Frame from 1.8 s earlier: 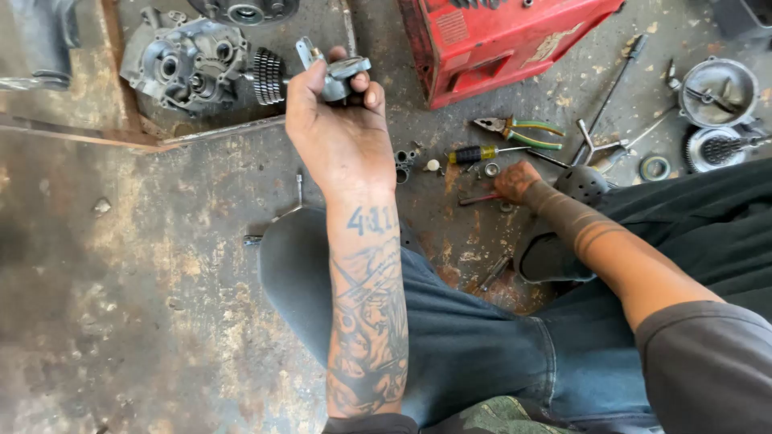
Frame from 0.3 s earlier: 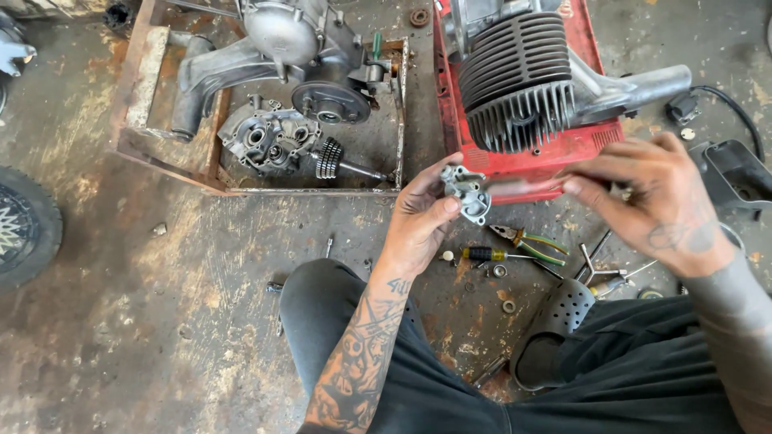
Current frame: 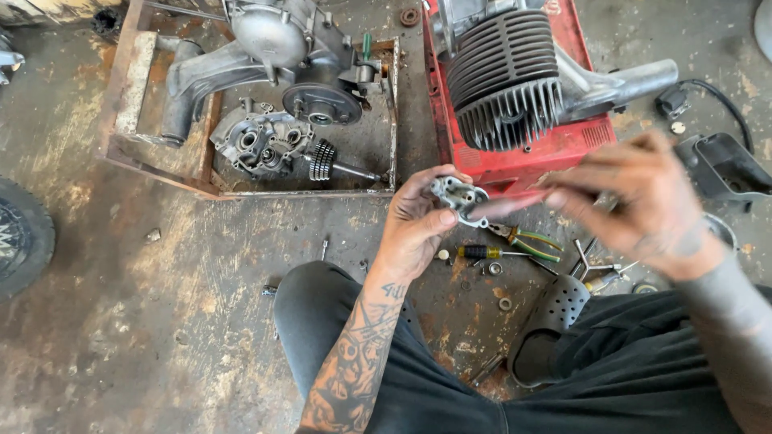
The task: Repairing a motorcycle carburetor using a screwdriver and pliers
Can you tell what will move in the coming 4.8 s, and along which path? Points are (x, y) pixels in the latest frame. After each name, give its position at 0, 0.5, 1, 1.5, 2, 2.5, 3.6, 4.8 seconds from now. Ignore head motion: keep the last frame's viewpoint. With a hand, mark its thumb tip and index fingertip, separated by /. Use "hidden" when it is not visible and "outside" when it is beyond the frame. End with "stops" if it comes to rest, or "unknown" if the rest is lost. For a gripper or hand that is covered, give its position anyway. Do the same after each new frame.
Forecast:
red toothbrush: (537, 198) (541, 185) (548, 179) (548, 182) (542, 187) (535, 202) (545, 191) (546, 177)
left hand: (452, 219)/(449, 169) (455, 218)/(442, 173) (451, 221)/(436, 185) (461, 221)/(443, 192) (457, 216)/(438, 186) (447, 208)/(438, 169) (449, 195)/(463, 164) (450, 192)/(466, 176)
right hand: (547, 204)/(553, 194) (560, 187)/(563, 174) (566, 180)/(569, 160) (570, 181)/(582, 167) (563, 186)/(568, 169) (557, 210)/(557, 184) (568, 190)/(569, 174) (558, 174)/(563, 157)

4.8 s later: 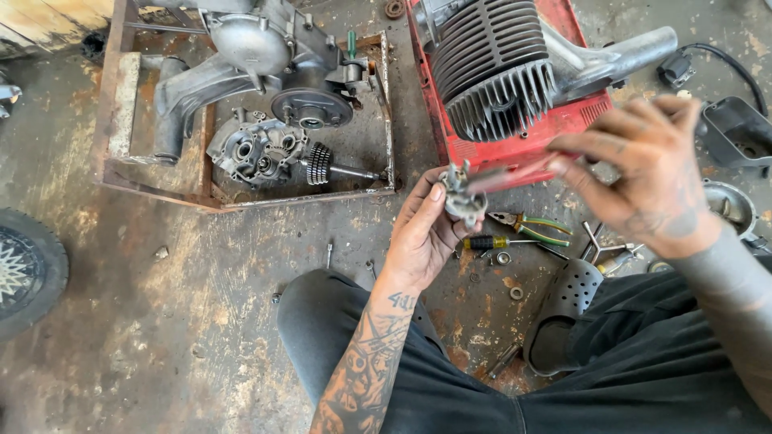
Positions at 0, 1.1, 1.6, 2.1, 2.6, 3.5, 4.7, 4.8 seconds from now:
small silver carburetor cover: (461, 199) (456, 199) (457, 203) (457, 200) (471, 208) (469, 210) (475, 211) (475, 207)
red toothbrush: (537, 166) (544, 163) (539, 176) (552, 156) (539, 181) (539, 177) (538, 177) (560, 141)
left hand: (439, 190)/(455, 171) (432, 188)/(467, 182) (435, 186)/(473, 178) (435, 186)/(473, 183) (447, 194)/(469, 181) (445, 196)/(469, 179) (449, 202)/(474, 175) (452, 201)/(470, 175)
right hand: (549, 162)/(553, 144) (559, 156)/(574, 145) (560, 171)/(566, 158) (571, 142)/(580, 128) (556, 177)/(563, 158) (552, 178)/(554, 160) (550, 176)/(553, 156) (571, 135)/(584, 128)

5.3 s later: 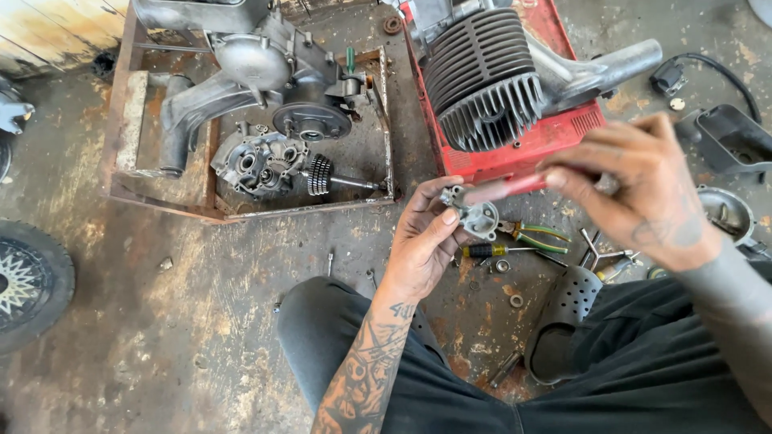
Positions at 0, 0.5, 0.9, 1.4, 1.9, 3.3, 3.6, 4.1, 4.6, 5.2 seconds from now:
small silver carburetor cover: (472, 213) (474, 216) (471, 215) (471, 213) (472, 216) (478, 219) (477, 219) (478, 218) (480, 219) (481, 227)
red toothbrush: (533, 181) (528, 196) (534, 182) (516, 205) (541, 182) (537, 183) (529, 189) (541, 178) (538, 183) (525, 202)
left hand: (453, 217)/(456, 180) (459, 224)/(458, 185) (455, 221)/(455, 185) (452, 222)/(456, 185) (456, 222)/(456, 187) (459, 222)/(464, 187) (456, 222)/(463, 186) (460, 223)/(465, 186) (461, 224)/(465, 188) (460, 230)/(470, 191)
right hand: (546, 181)/(541, 165) (540, 196)/(545, 184) (546, 179)/(547, 167) (526, 208)/(529, 190) (559, 181)/(557, 172) (548, 183)/(544, 170) (540, 194)/(540, 178) (551, 177)/(554, 164) (553, 181)/(555, 166) (536, 200)/(538, 184)

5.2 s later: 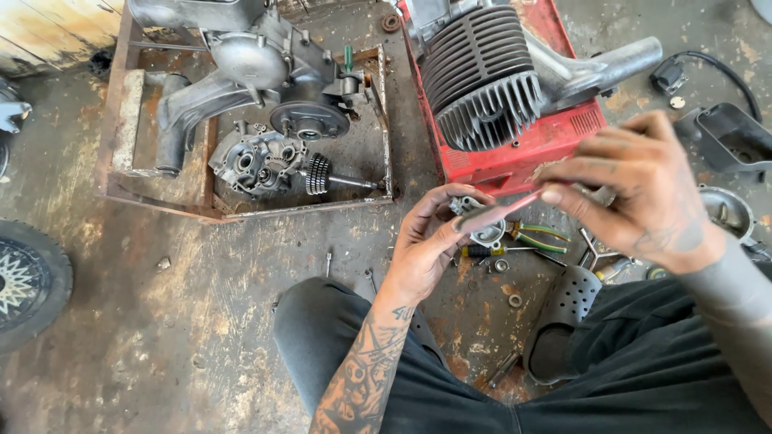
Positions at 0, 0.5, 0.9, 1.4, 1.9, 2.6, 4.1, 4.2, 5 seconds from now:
red toothbrush: (527, 200) (535, 189) (525, 201) (524, 201) (542, 201) (585, 153) (548, 186) (548, 191) (550, 173)
right hand: (538, 197)/(540, 181) (551, 186)/(555, 174) (539, 199)/(542, 183) (541, 201)/(538, 181) (560, 199)/(557, 182) (598, 140)/(603, 149) (527, 214)/(579, 183) (527, 223)/(581, 194) (529, 191)/(555, 149)

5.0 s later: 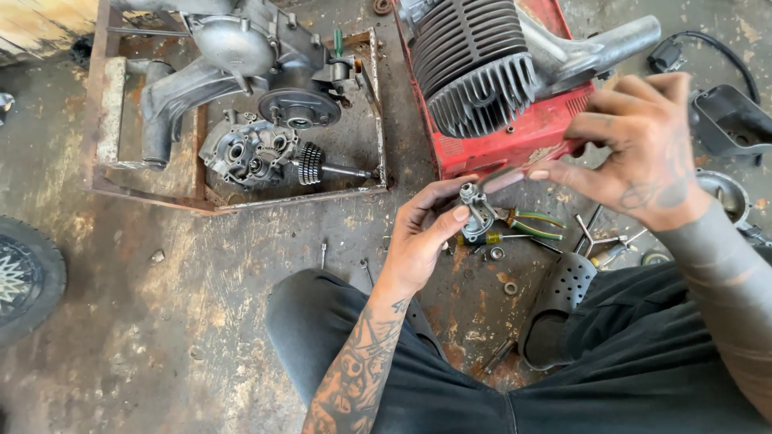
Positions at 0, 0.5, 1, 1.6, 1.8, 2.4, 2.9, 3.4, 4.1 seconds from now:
small silver carburetor cover: (475, 212) (476, 218) (475, 214) (479, 218) (474, 214) (469, 205) (463, 202) (459, 200) (466, 208)
red toothbrush: (546, 160) (526, 182) (535, 177) (538, 177) (549, 159) (523, 202) (541, 176) (542, 180) (538, 183)
left hand: (466, 216)/(473, 181) (465, 219)/(474, 180) (460, 215)/(474, 176) (466, 219)/(471, 181) (457, 211)/(467, 178) (447, 205)/(463, 178) (444, 206)/(445, 173) (441, 207)/(442, 169) (447, 208)/(459, 175)
right hand: (525, 179)/(552, 134) (506, 210)/(550, 171) (510, 204)/(550, 164) (512, 203)/(551, 163) (532, 184)/(553, 144) (506, 222)/(529, 177) (518, 208)/(567, 168) (516, 209)/(571, 175) (516, 214)/(556, 167)

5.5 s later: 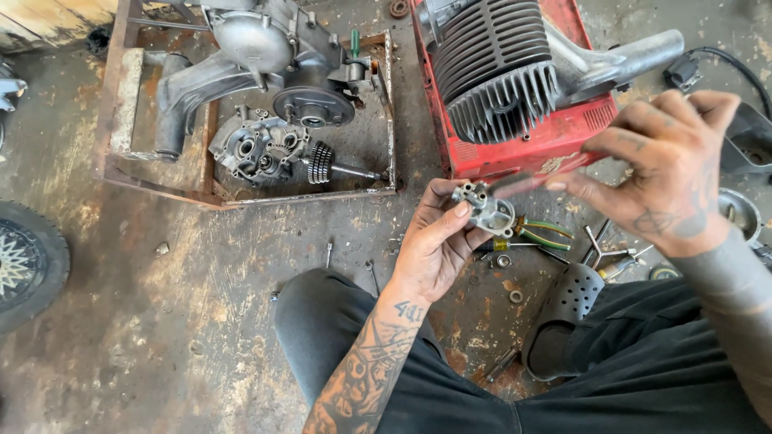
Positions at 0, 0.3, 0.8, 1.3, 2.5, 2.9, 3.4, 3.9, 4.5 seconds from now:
red toothbrush: (561, 170) (561, 173) (553, 187) (552, 188) (552, 183) (574, 163) (555, 182) (556, 178) (552, 186)
left hand: (461, 210)/(460, 191) (466, 216)/(459, 194) (469, 220)/(453, 198) (473, 224)/(455, 201) (476, 217)/(463, 200) (478, 217)/(468, 195) (482, 223)/(461, 196) (474, 219)/(466, 192) (467, 217)/(469, 199)
right hand: (536, 185)/(585, 142) (539, 192)/(577, 148) (538, 200)/(580, 163) (537, 201)/(572, 162) (528, 199)/(567, 161) (555, 177)/(590, 138) (531, 192)/(575, 159) (528, 191)/(571, 146) (529, 206)/(565, 159)

